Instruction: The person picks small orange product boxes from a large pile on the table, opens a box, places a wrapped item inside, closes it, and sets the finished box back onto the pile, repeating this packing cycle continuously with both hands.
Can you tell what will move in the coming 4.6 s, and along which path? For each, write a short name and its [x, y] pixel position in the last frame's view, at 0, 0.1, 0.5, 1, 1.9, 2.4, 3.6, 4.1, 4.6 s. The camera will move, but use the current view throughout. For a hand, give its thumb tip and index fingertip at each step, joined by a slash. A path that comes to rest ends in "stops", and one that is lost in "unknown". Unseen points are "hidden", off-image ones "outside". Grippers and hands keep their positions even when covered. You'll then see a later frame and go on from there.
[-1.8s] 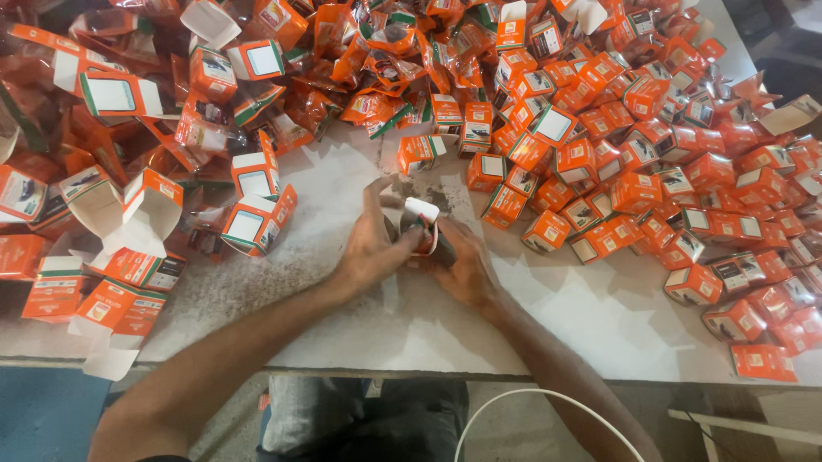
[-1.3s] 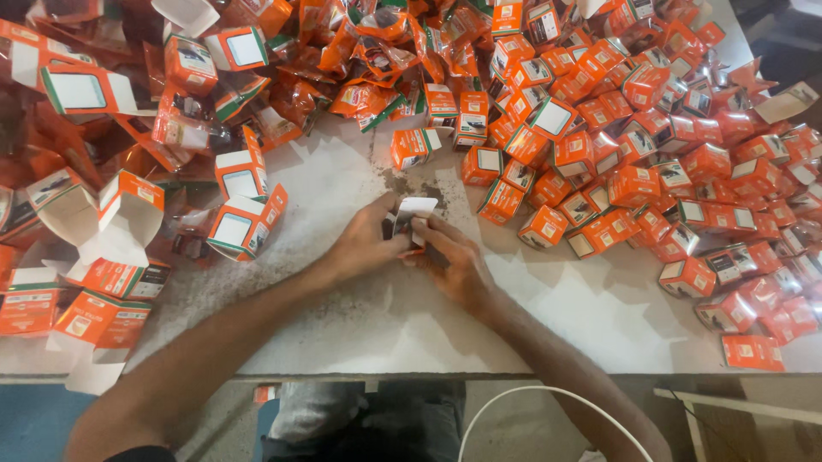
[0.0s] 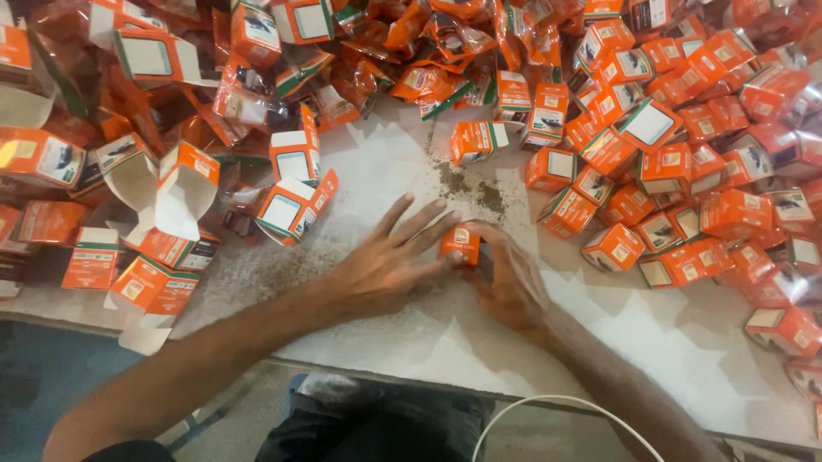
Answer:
small orange product box: [461, 246] [509, 214] [583, 160] stops
small orange product box: [290, 209] [290, 209] [419, 239] [429, 257] [436, 252] [430, 245] [462, 219] [612, 198] [594, 302]
small orange product box: [477, 140] [477, 140] [477, 140] [477, 140] [477, 140] [477, 140] [477, 140] [513, 196] [464, 222]
orange plastic-wrapped item: [239, 212] [239, 212] [239, 212] [272, 204] [433, 254] [424, 243] hidden hidden hidden
orange plastic-wrapped item: [432, 87] [432, 87] [432, 87] [432, 87] [432, 87] [432, 87] [432, 87] [432, 87] [432, 128]
left hand: [434, 287]/[451, 259] [384, 260]/[395, 224] [380, 288]/[386, 255] [273, 238]/[268, 195] [442, 255]/[442, 236] [434, 243]/[442, 227] [436, 246]/[448, 218] [498, 198]/[513, 166] [445, 134]/[458, 101]
right hand: [466, 259]/[483, 219] [486, 234]/[521, 204] [407, 287]/[405, 244] [414, 286]/[424, 240] [440, 275]/[454, 234] [442, 271]/[450, 233] [458, 235]/[485, 200] [515, 202]/[534, 161] [461, 241]/[485, 199]

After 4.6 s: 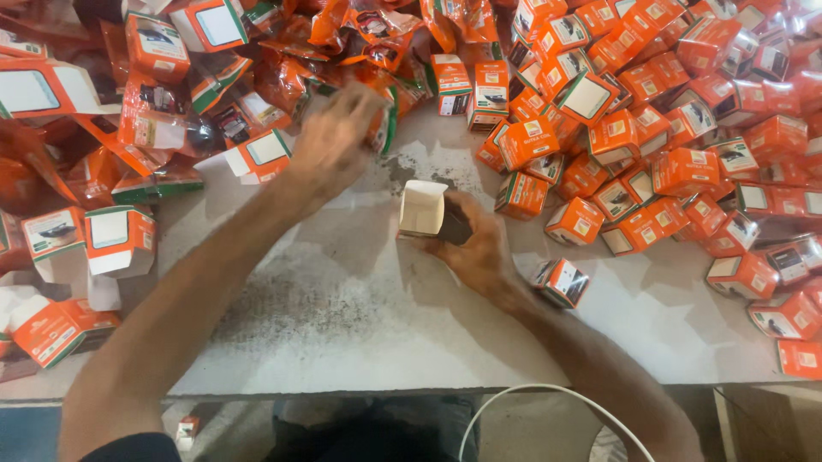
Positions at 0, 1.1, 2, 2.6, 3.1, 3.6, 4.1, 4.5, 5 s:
small orange product box: [425, 213] [410, 218] [402, 222] [405, 238] [411, 238] [410, 235] [579, 123] hidden hidden
small orange product box: [261, 155] [261, 155] [261, 155] [261, 155] [261, 155] [261, 155] [350, 193] [428, 193] [397, 232]
orange plastic-wrapped item: [376, 123] [405, 221] [396, 226] hidden hidden hidden hidden hidden hidden
orange plastic-wrapped item: hidden hidden hidden hidden hidden hidden hidden [378, 65] [318, 178]
left hand: [381, 135]/[387, 100] [395, 210]/[387, 201] [371, 227]/[399, 209] [390, 265]/[398, 233] [399, 254]/[396, 242] [392, 280]/[384, 260] [336, 213]/[346, 174] [416, 113]/[403, 69] [338, 189]/[321, 166]
right hand: [415, 242]/[432, 196] [402, 254]/[422, 207] [409, 259]/[400, 212] [409, 256]/[430, 223] [408, 258]/[427, 217] [405, 258]/[418, 205] [398, 259]/[438, 181] [430, 221]/[450, 170] [399, 268]/[411, 214]

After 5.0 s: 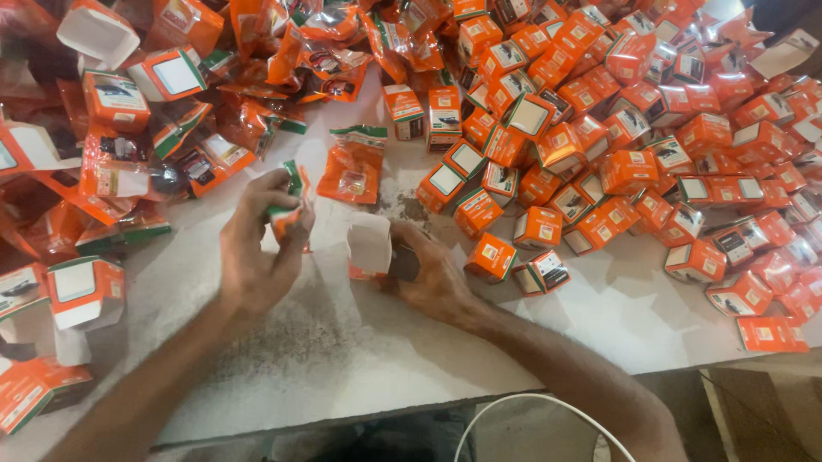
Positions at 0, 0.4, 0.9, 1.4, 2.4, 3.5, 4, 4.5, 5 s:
small orange product box: [372, 249] [365, 252] [360, 259] [357, 258] [369, 268] [620, 99] stops
small orange product box: [403, 110] [403, 110] [403, 110] [403, 110] [403, 110] [394, 120] [408, 223] [395, 242] [386, 249]
orange plastic-wrapped item: [290, 205] [363, 254] [361, 258] [355, 260] hidden hidden hidden hidden hidden
orange plastic-wrapped item: [353, 167] [353, 167] [353, 167] [353, 167] [353, 167] [353, 167] [353, 167] [321, 189] [366, 243]
left hand: [311, 213]/[292, 194] [359, 294]/[372, 268] [352, 254]/[348, 235] [341, 270]/[351, 250] [350, 295]/[349, 284] [389, 160]/[395, 108] [356, 218]/[381, 165] [332, 194]/[335, 164] [379, 277]/[378, 247]
right hand: [378, 282]/[383, 230] [365, 289]/[358, 247] [365, 295]/[362, 246] [366, 291]/[357, 256] [370, 292]/[384, 257] [420, 221]/[415, 190] [408, 235]/[399, 217] [384, 272]/[393, 234] [381, 274]/[386, 246]

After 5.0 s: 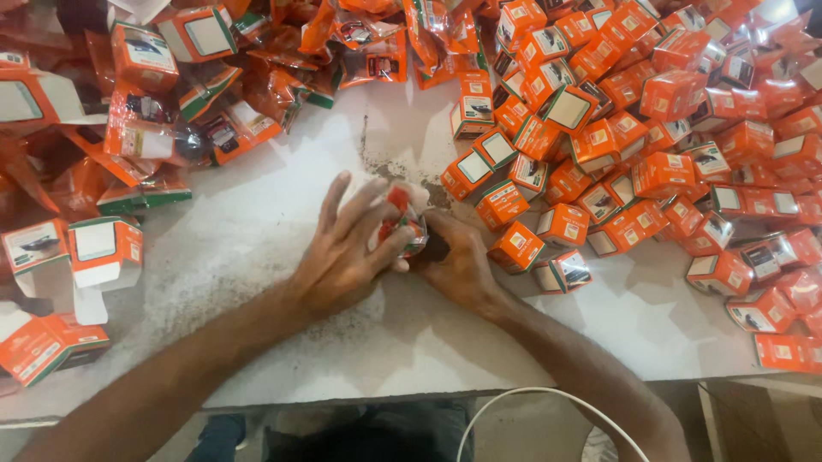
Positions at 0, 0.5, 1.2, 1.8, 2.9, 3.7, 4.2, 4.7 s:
small orange product box: [474, 100] [474, 100] [474, 100] [474, 100] [467, 103] [405, 237] [402, 237] [409, 243]
orange plastic-wrapped item: hidden hidden hidden hidden hidden [262, 109] [355, 198] [399, 241]
left hand: [405, 259]/[408, 229] [395, 231]/[403, 208] [398, 226]/[400, 220] [392, 256]/[396, 241] [436, 149]/[469, 97] [312, 111]/[285, 67] [353, 224]/[347, 206] [397, 258]/[398, 223]
right hand: [404, 257]/[412, 229] [404, 268]/[414, 219] [406, 264]/[409, 229] [402, 261]/[428, 231] [469, 171]/[499, 128] [397, 257]/[408, 199] [398, 266]/[405, 219] [406, 254]/[401, 212]

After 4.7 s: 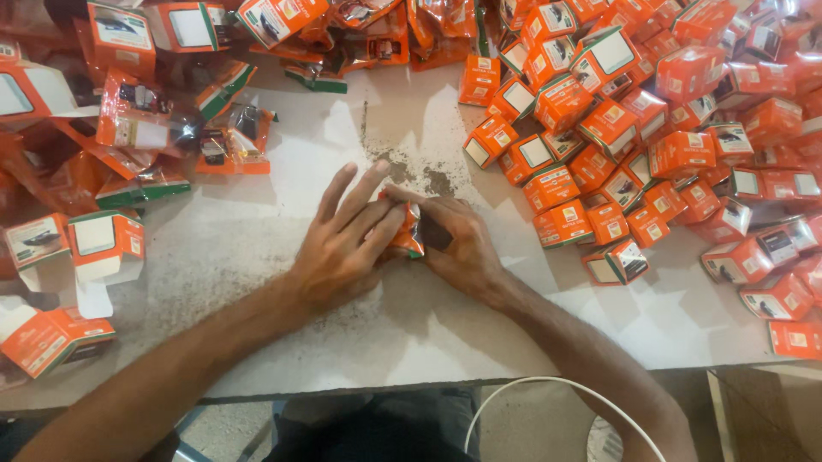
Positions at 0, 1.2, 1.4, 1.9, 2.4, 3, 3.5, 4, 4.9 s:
small orange product box: [414, 231] [391, 223] [397, 221] [401, 224] [474, 139] [561, 106] stops
small orange product box: hidden hidden hidden hidden [340, 148] [417, 211] [437, 212] [430, 219] [420, 226]
orange plastic-wrapped item: [403, 230] [385, 224] hidden hidden hidden hidden hidden hidden hidden
orange plastic-wrapped item: hidden hidden hidden hidden hidden hidden [303, 75] [334, 116] [319, 157]
left hand: [401, 247]/[402, 211] [390, 211]/[390, 207] [392, 215]/[399, 196] [390, 242]/[394, 227] [366, 174]/[362, 136] [383, 126]/[384, 116] [352, 133]/[346, 104] [335, 205]/[356, 162] [348, 175]/[324, 138]
right hand: [411, 243]/[404, 200] [400, 249]/[395, 219] [405, 249]/[410, 218] [413, 248]/[431, 212] [445, 176]/[482, 132] [432, 215]/[424, 186] [462, 200]/[462, 188] [451, 209]/[455, 198] [449, 214]/[447, 196]

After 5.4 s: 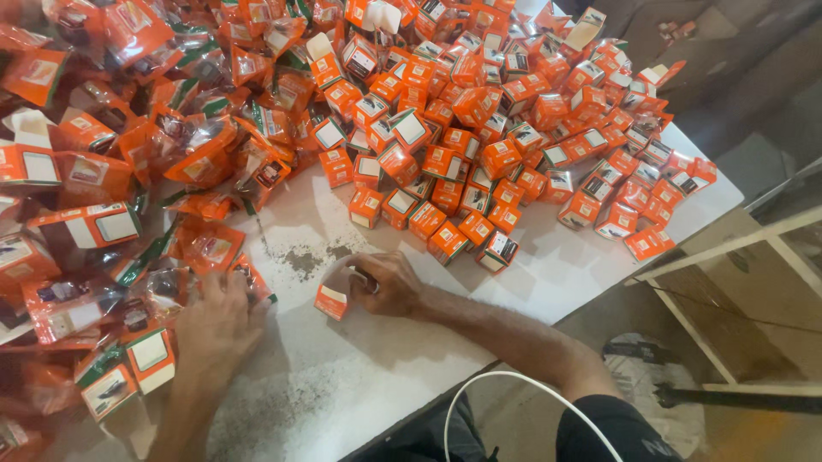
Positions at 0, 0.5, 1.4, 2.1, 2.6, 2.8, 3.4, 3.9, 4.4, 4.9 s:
small orange product box: [338, 295] [325, 302] [346, 300] [332, 292] [320, 289] [320, 289] [317, 295] [311, 293] [323, 293] [328, 294]
orange plastic-wrapped item: [247, 282] [228, 296] [337, 315] [326, 290] [312, 289] [318, 288] [319, 295] [308, 295] hidden hidden
left hand: [268, 304]/[239, 285] [252, 301]/[212, 277] [333, 330]/[324, 341] [340, 311]/[332, 294] [317, 307]/[313, 293] [316, 296]/[313, 281] [324, 302]/[319, 277] [316, 307]/[305, 287] [312, 305]/[312, 281] [323, 321]/[314, 317]
right hand: [355, 279]/[344, 267] [344, 285]/[331, 271] [339, 315]/[322, 276] [361, 320]/[321, 275] [336, 319]/[322, 280] [342, 320]/[325, 275] [333, 317]/[319, 270] [341, 312]/[313, 283] [334, 317]/[331, 286] [338, 315]/[335, 267]

